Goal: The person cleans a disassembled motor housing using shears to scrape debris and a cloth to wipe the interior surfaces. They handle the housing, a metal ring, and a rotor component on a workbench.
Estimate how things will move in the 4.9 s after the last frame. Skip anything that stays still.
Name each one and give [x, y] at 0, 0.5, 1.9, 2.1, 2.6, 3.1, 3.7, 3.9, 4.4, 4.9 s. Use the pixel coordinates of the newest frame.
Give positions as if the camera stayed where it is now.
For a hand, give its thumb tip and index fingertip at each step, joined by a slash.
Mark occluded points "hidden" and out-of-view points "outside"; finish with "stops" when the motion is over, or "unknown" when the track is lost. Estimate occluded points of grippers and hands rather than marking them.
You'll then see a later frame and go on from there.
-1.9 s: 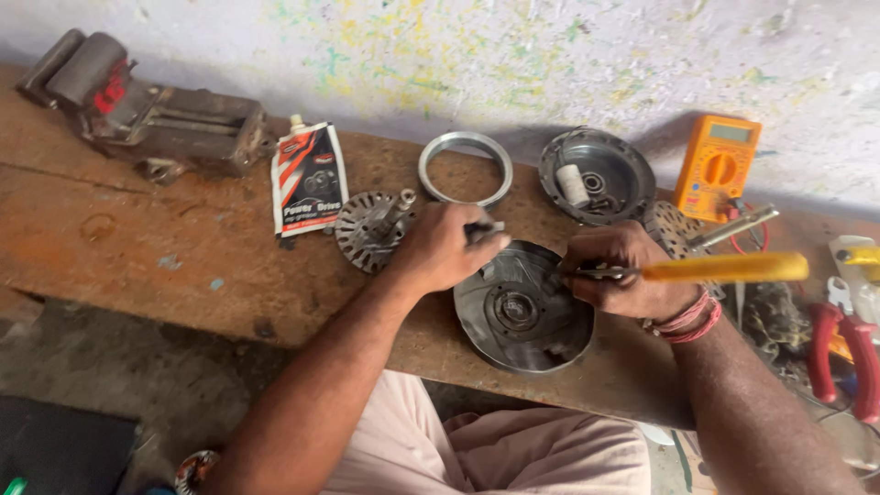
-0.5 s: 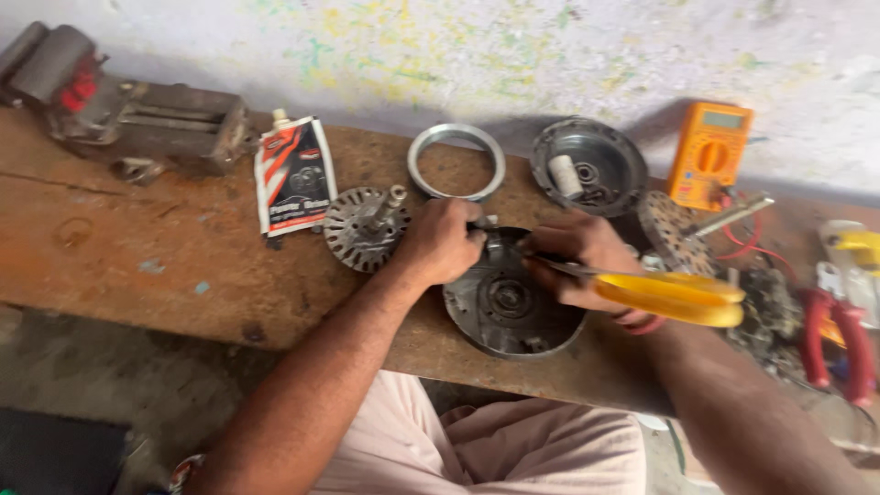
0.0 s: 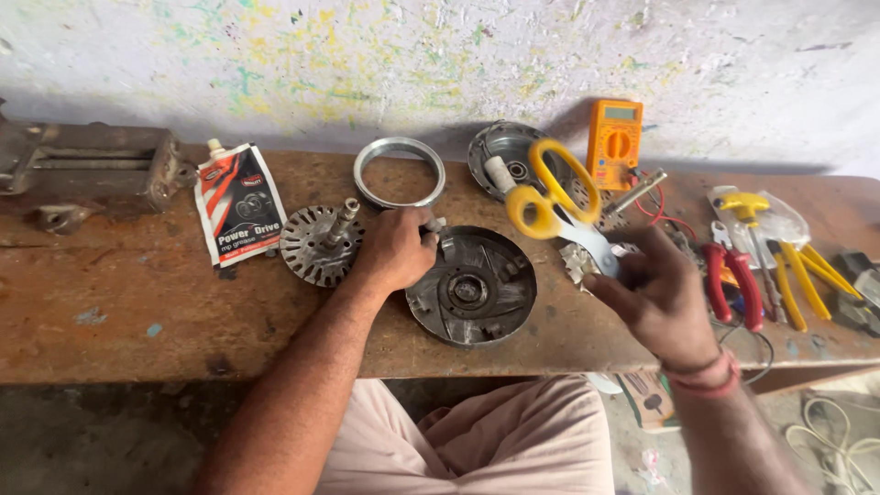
dark round metal motor housing cover with tabs: [470, 286] [475, 285] [467, 292] [473, 286] [514, 297] [486, 246] [490, 268] stops
yellow-handled shears: [567, 213] [711, 229] [686, 244] stops
small dark abrasive cloth: hidden hidden hidden [565, 238] [573, 249] [578, 254] [512, 246] [491, 238] [494, 246] hidden
left hand: [435, 238]/[433, 228] [437, 240]/[437, 228] [433, 245]/[429, 228] [435, 239]/[433, 225] [480, 286]/[507, 261] [442, 215]/[441, 201] [455, 229]/[456, 226] [448, 236]/[452, 220] [450, 241]/[452, 217] [450, 241]/[458, 221]
right hand: [597, 276]/[610, 241] [705, 268]/[745, 244] [503, 264]/[480, 244] [565, 263]/[557, 246] [582, 276]/[575, 261] [567, 272]/[577, 259] [518, 267]/[510, 237] [499, 265]/[483, 238] [513, 279]/[492, 250] [506, 255]/[489, 231]

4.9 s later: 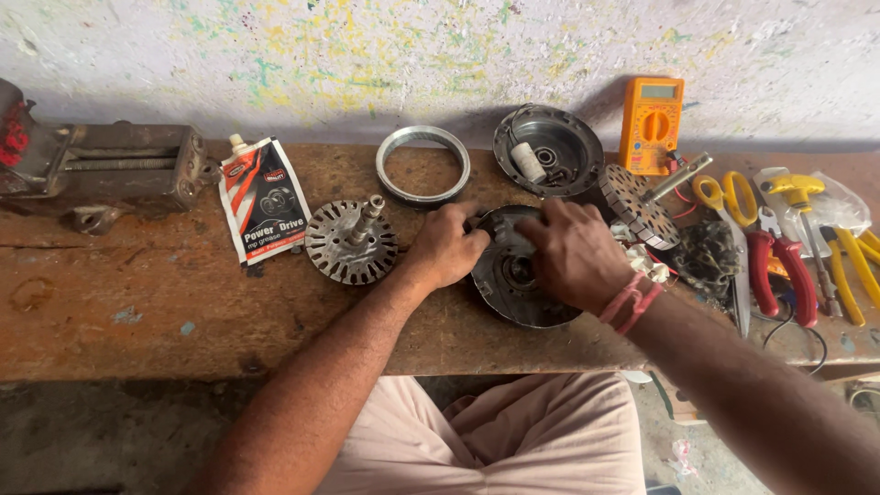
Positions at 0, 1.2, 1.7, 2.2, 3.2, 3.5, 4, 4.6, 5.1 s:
left hand: [483, 233]/[489, 211] [477, 236]/[486, 233] [481, 239]/[483, 236] [483, 239]/[490, 223] [482, 236]/[491, 223] [481, 238]/[488, 224] [483, 237]/[488, 218] [483, 242]/[492, 229] [480, 242]/[490, 229]
right hand: [543, 247]/[524, 221] [543, 254]/[530, 243] [529, 237]/[516, 232] [536, 247]/[521, 241] [550, 269]/[540, 263] [540, 260]/[525, 251] [548, 270]/[535, 261] [540, 264]/[530, 250] [528, 253]/[520, 241]

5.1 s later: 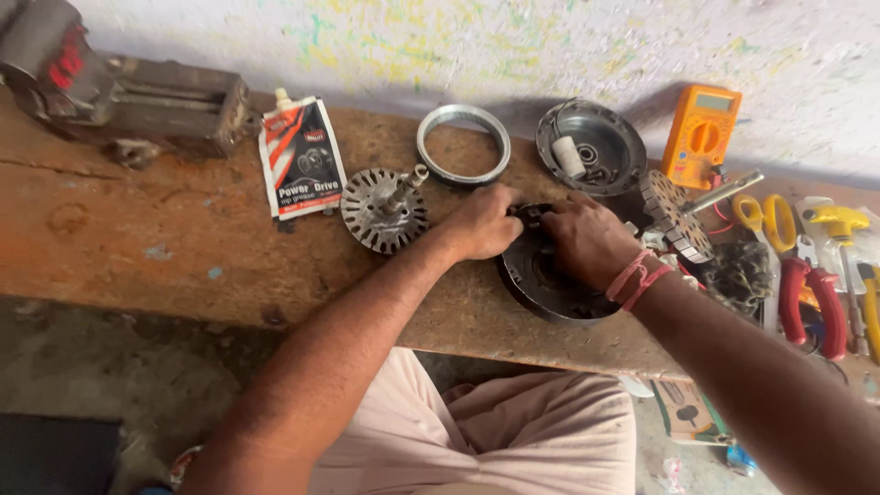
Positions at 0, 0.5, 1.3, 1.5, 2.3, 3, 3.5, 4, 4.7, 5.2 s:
small dark abrasive cloth: hidden hidden [644, 257] [634, 232] [549, 236] [540, 232] hidden hidden hidden hidden
left hand: [513, 223]/[523, 211] [516, 222]/[524, 202] [540, 199]/[527, 196] [537, 200]/[514, 204] [524, 222]/[528, 212] [520, 219]/[531, 204] [516, 218]/[528, 203] [518, 220]/[527, 205] [517, 223]/[524, 206] [516, 228]/[523, 216]
right hand: [560, 240]/[553, 227] [563, 245]/[550, 229] [663, 236]/[647, 230] [641, 229]/[633, 224] [566, 258]/[557, 248] [563, 257]/[552, 247] [569, 257]/[565, 254] [567, 263]/[558, 254] [547, 249]/[542, 239] [558, 256]/[556, 255]

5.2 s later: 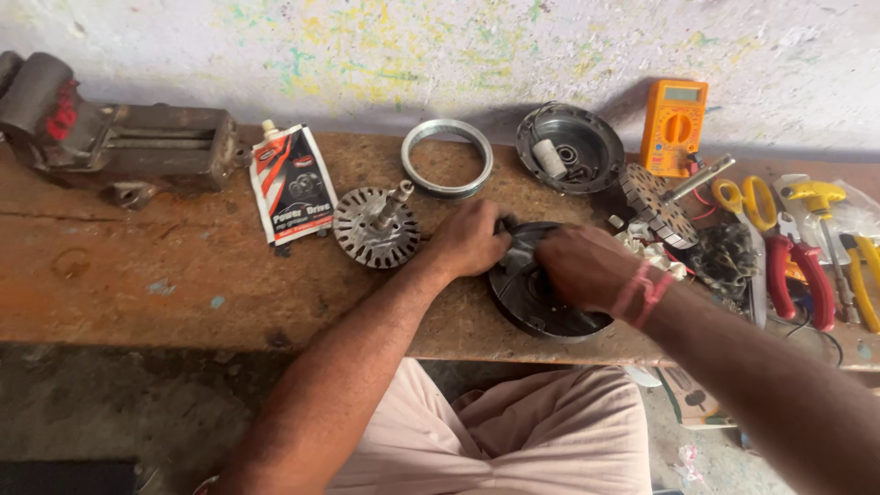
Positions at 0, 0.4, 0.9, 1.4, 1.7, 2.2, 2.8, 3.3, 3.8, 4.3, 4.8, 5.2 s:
dark round metal motor housing cover with tabs: [549, 281] [558, 279] [556, 271] [559, 256] [573, 251] [574, 235] [546, 255] [527, 259] [552, 266] stops
small dark abrasive cloth: hidden [623, 196] [636, 268] [635, 264] [645, 267] [626, 252] hidden hidden hidden hidden hidden hidden
left hand: [505, 240]/[512, 227] [517, 243]/[508, 221] [531, 236]/[533, 199] [613, 199]/[611, 184] [662, 228]/[613, 197] [574, 210]/[616, 163] [600, 209]/[594, 190] [596, 209]/[598, 196] [619, 202]/[607, 198] stops
right hand: [548, 264]/[547, 263] [627, 217]/[617, 215] [640, 268]/[636, 273] [639, 278]/[644, 250] [641, 265]/[639, 259] [618, 263]/[622, 256] [580, 268]/[573, 261] [545, 291]/[549, 268] [564, 282]/[559, 260] [555, 290]/[546, 259] [564, 283]/[553, 256] [566, 286]/[556, 262]

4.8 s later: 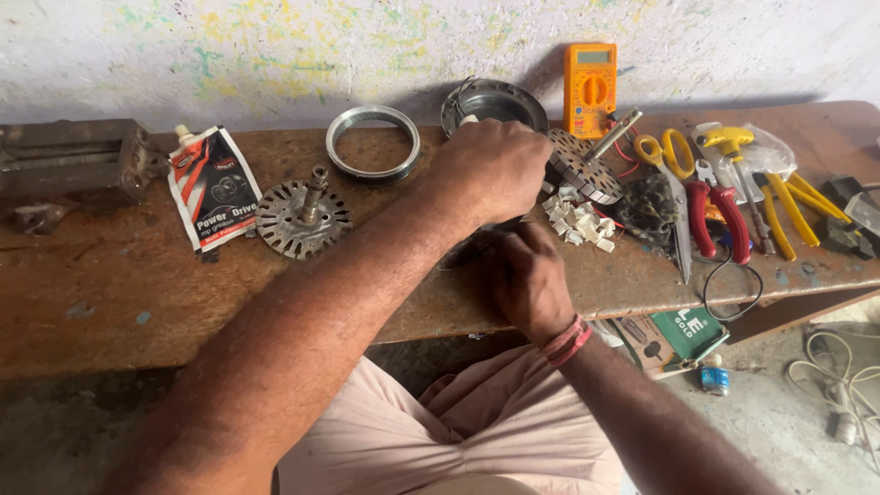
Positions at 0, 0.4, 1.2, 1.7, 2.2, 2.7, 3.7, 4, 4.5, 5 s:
left hand: [524, 175]/[518, 169] [529, 175]/[521, 171] [526, 178]/[519, 174] [522, 176]/[526, 166] [523, 181]/[521, 171] [523, 183]/[515, 177] [524, 182]/[516, 180] [527, 182]/[517, 178] [521, 185]/[515, 183] [515, 187]/[507, 185]
right hand: [497, 260]/[482, 235] [498, 262]/[484, 240] [497, 256]/[483, 234] [475, 278]/[459, 261] [496, 258]/[482, 234] [481, 279]/[463, 260] [540, 228]/[544, 216] [504, 248]/[503, 231] [482, 274]/[475, 243] [487, 267]/[478, 239]

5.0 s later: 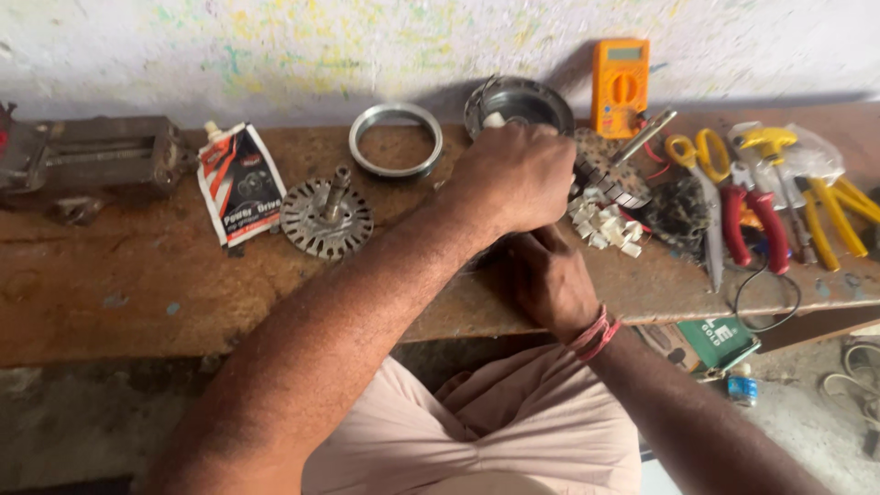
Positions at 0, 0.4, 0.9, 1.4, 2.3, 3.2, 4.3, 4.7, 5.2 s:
dark round metal motor housing cover with tabs: [491, 247] [491, 244] [466, 222] [477, 246] [472, 236] [465, 242] [459, 239] stops
small dark abrasive cloth: hidden hidden [560, 211] [575, 203] [521, 170] [512, 181] stops
left hand: [539, 180]/[531, 178] [546, 181]/[537, 174] [425, 166]/[429, 139] [456, 252]/[424, 207] [487, 231]/[478, 223] [491, 220]/[483, 215] [501, 236]/[493, 220] [491, 231]/[487, 218] [495, 236]/[494, 232]
right hand: [509, 263]/[500, 235] [508, 266]/[499, 239] [553, 217]/[550, 203] [565, 207]/[564, 197] [502, 176]/[509, 175] [500, 194]/[501, 181] stops

